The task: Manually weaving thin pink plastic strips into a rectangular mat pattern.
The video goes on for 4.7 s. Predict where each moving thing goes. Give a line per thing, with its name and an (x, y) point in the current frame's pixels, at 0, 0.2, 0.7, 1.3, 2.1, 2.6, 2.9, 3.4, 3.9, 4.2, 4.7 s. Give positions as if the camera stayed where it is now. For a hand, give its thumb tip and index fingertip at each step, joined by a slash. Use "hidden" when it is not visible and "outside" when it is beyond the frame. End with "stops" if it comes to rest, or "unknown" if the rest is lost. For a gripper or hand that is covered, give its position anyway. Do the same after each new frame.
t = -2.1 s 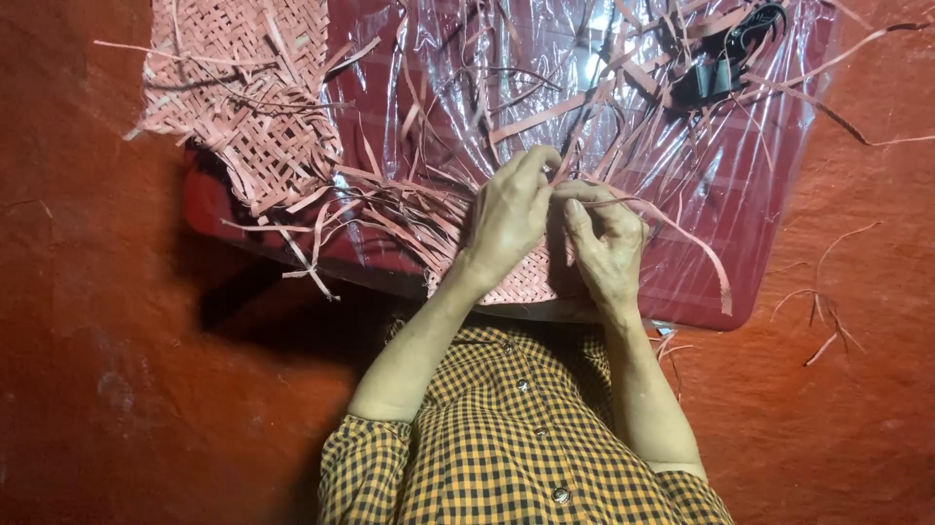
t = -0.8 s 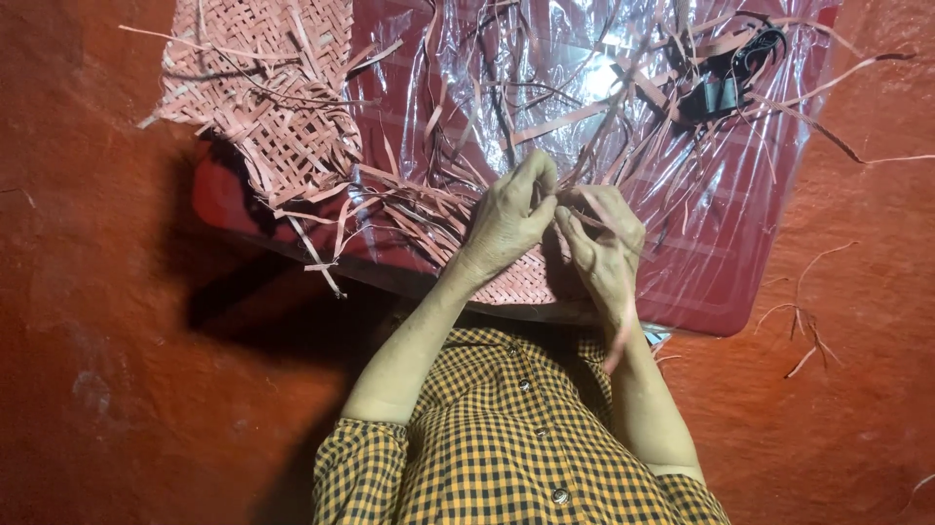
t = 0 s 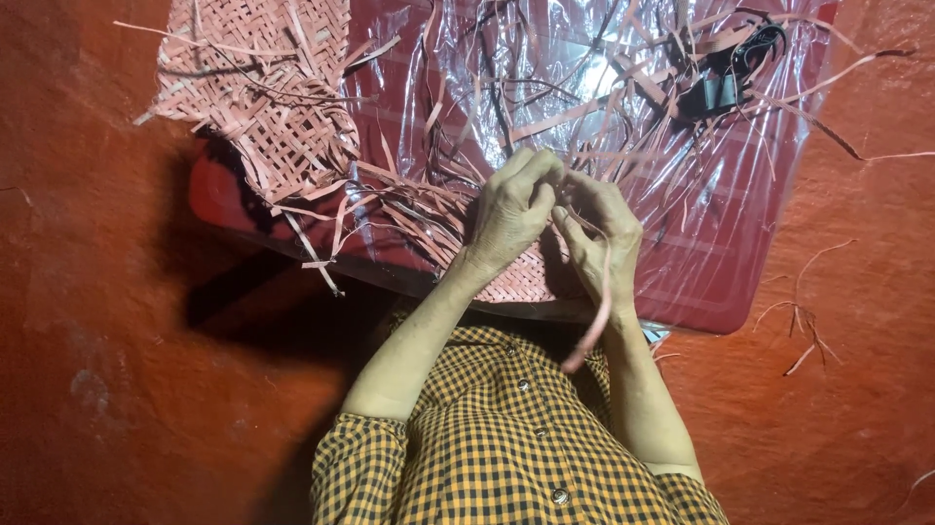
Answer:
small pink woven mat with loose strands: (511, 262) (514, 262) (518, 264) (527, 261) (526, 260) (536, 259) stops
left hand: (545, 183)/(555, 183) (541, 178)/(555, 177) (543, 203)/(553, 196) (531, 197)/(564, 189) (541, 190)/(555, 186) (556, 206)/(561, 178) (550, 205)/(560, 195) (555, 195)/(559, 192) (555, 183)/(565, 172) (551, 181)/(564, 186) (559, 181)/(558, 189)
right hand: (552, 206)/(566, 176) (557, 206)/(560, 187) (577, 199)/(578, 196) (585, 198)/(585, 180) (582, 174)/(600, 164) (600, 179)/(604, 148) (620, 166)/(611, 136) (604, 170)/(608, 165) (600, 157)/(591, 160) (611, 148)/(590, 168) (623, 146)/(634, 129)

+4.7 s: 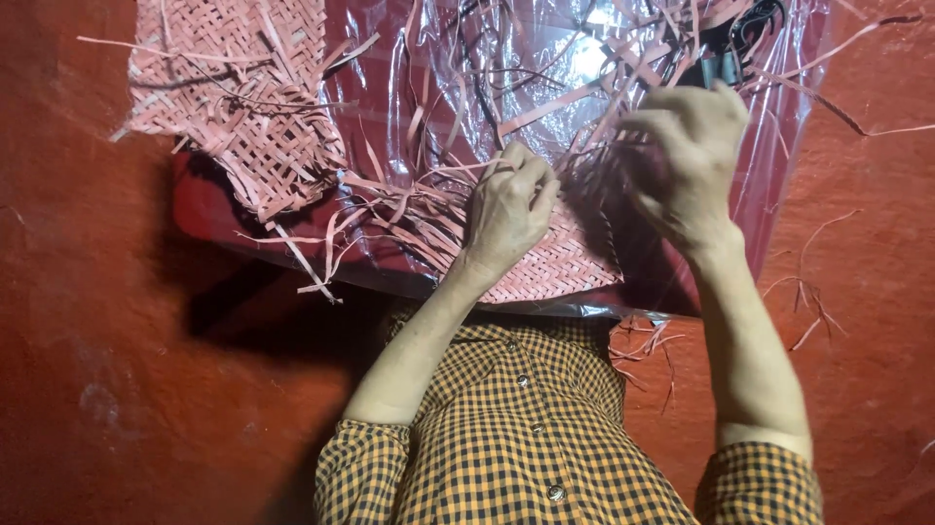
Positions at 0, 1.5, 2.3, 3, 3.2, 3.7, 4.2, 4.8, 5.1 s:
small pink woven mat with loose strands: (538, 254) (542, 254) (538, 255) (538, 259) (538, 258) (542, 250) (560, 248) (555, 252) (551, 253)
left hand: (551, 175)/(550, 183) (554, 182)/(564, 177) (556, 187)/(560, 188) (567, 190)/(557, 203) (564, 193)/(558, 204) (546, 185)/(574, 146) (544, 202)/(562, 188) (565, 189)/(579, 162) (565, 190)/(580, 151)
right hand: (616, 136)/(626, 118) (568, 234)/(587, 201) (563, 235)/(581, 201) (561, 234)/(587, 206) (563, 233)/(588, 205) (567, 234)/(585, 200) (566, 235)/(587, 201) (612, 229)/(644, 192) (584, 243)/(604, 209)

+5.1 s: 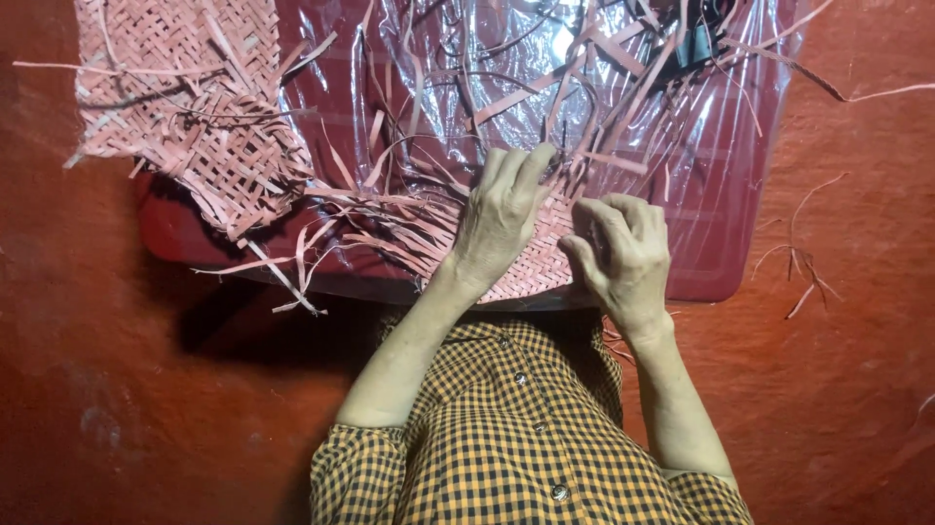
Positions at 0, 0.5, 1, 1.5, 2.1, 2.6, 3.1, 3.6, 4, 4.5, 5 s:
small pink woven mat with loose strands: (532, 251) (525, 256) (532, 257) (524, 259) (513, 265) (527, 256) (525, 256) (523, 256) stops
left hand: (541, 184)/(552, 143) (530, 180)/(553, 165) (552, 172)/(551, 165) (526, 196)/(542, 206) (525, 214)/(535, 207) (505, 171)/(516, 158) (509, 191)/(541, 187) (501, 202)/(546, 184) (535, 194)/(535, 188) (523, 200)/(525, 204) (532, 187)/(535, 187)
right hand: (565, 238)/(582, 202) (582, 200)/(575, 189) (588, 200)/(584, 191) (572, 205)/(563, 206) (545, 205)/(558, 200) (593, 185)/(580, 193) (591, 184)/(581, 190) (584, 189)/(574, 192) (560, 202)/(566, 194) stops

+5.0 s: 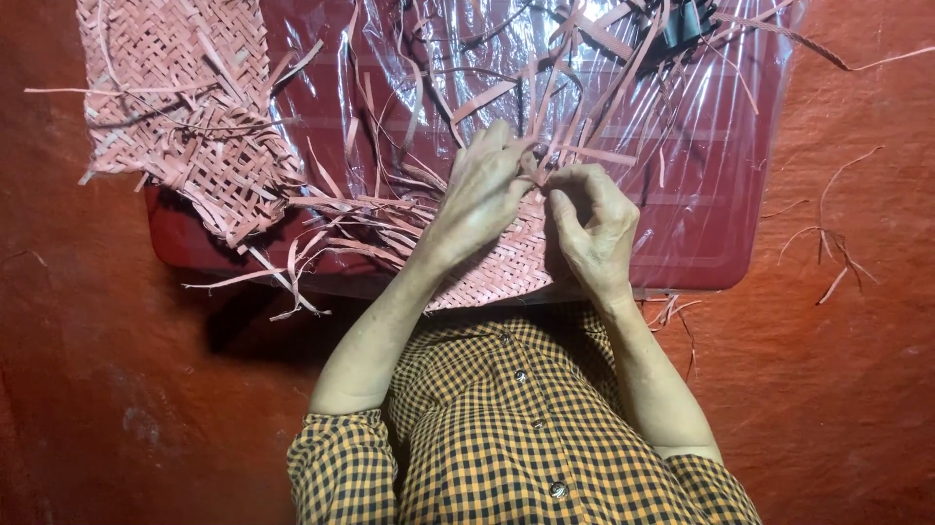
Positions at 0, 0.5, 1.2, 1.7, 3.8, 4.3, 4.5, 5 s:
small pink woven mat with loose strands: (511, 251) (514, 256) (474, 242) (481, 240) (550, 240) (564, 241) (552, 244) (517, 250)
long thin pink strip: (823, 52) (823, 52) (823, 52) (823, 52) hidden hidden hidden (711, 191)
left hand: (526, 179)/(528, 178) (534, 182)/(531, 184) (531, 238)/(558, 212) (543, 235)/(552, 183) (580, 236)/(571, 187) (557, 217)/(578, 188) (546, 214)/(567, 189) (528, 225)/(548, 199)
right hand: (551, 186)/(551, 178) (554, 179)/(551, 180) (547, 194)/(540, 181) (595, 186)/(597, 166) unknown

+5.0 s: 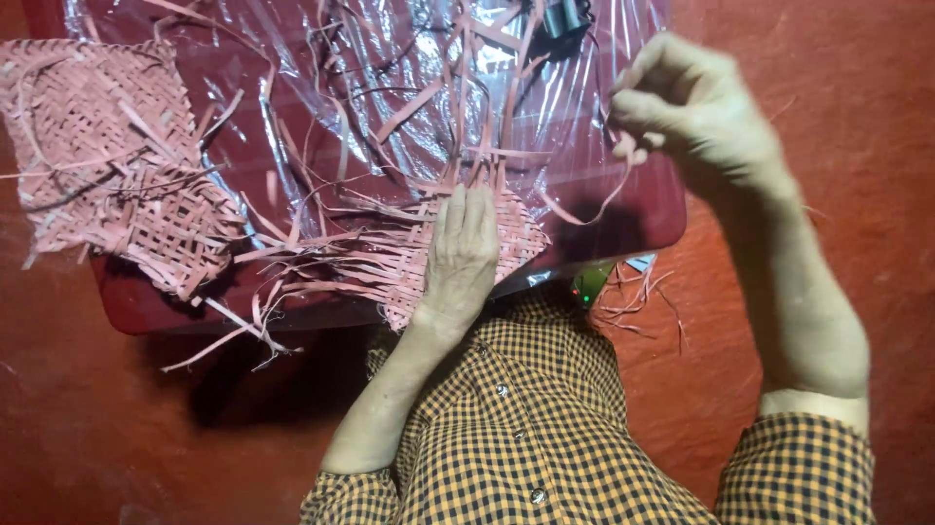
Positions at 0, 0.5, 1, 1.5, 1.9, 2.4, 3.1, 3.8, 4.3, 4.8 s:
small pink woven mat with loose strands: (467, 245) (448, 244) (442, 242) (454, 236) (461, 237) (456, 237) (463, 228) stops
long thin pink strip: (631, 149) (557, 150) (523, 201) (608, 136) (669, 86) (500, 238) (486, 221) (450, 199) (429, 204) (456, 228)
left hand: (475, 218)/(487, 189) (513, 220)/(493, 218) (514, 222)/(503, 212) (545, 263)/(520, 195) (543, 253)/(515, 208) (539, 268)/(516, 196) (454, 204)/(445, 187) (466, 202)/(450, 183) (464, 204)/(457, 192) (406, 271)/(428, 172)
right hand: (612, 103)/(624, 91) (537, 129)/(552, 122) (499, 227)/(491, 209) (607, 129)/(613, 121) (603, 103)/(605, 95) (485, 155)/(491, 149) (465, 179)/(467, 171) (476, 181)/(472, 173) (479, 176)/(456, 163) (498, 178)/(489, 162)

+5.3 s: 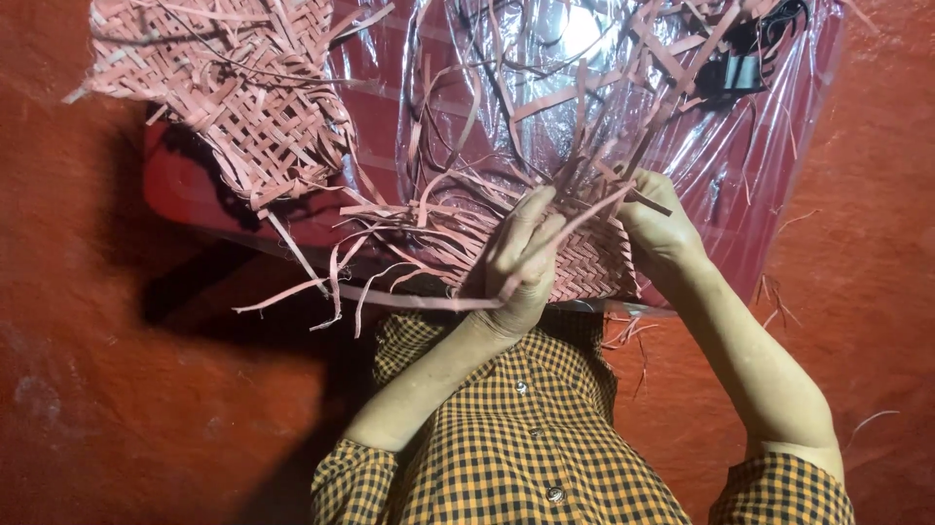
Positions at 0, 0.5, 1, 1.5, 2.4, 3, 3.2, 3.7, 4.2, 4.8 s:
long thin pink strip: (519, 270) (540, 267) (658, 276) (684, 306) (721, 256) (694, 312) (705, 285) (663, 311) (713, 257) (724, 264)
left hand: (564, 232)/(566, 203) (557, 230)/(541, 200) (544, 222)/(557, 218) (540, 231)/(553, 229) (543, 229)/(557, 224) (559, 233)/(558, 229) (559, 228)/(557, 226) (559, 227)/(558, 224) (554, 230)/(585, 202) (533, 253)/(554, 247)
right hand: (584, 212)/(590, 195) (590, 211)/(583, 206) (591, 200)/(575, 189) (587, 209)/(570, 192) (591, 188)/(566, 166) (582, 213)/(585, 221) (587, 198)/(584, 200) (683, 235)/(678, 254) (622, 245)/(632, 231) (565, 224)/(586, 222)

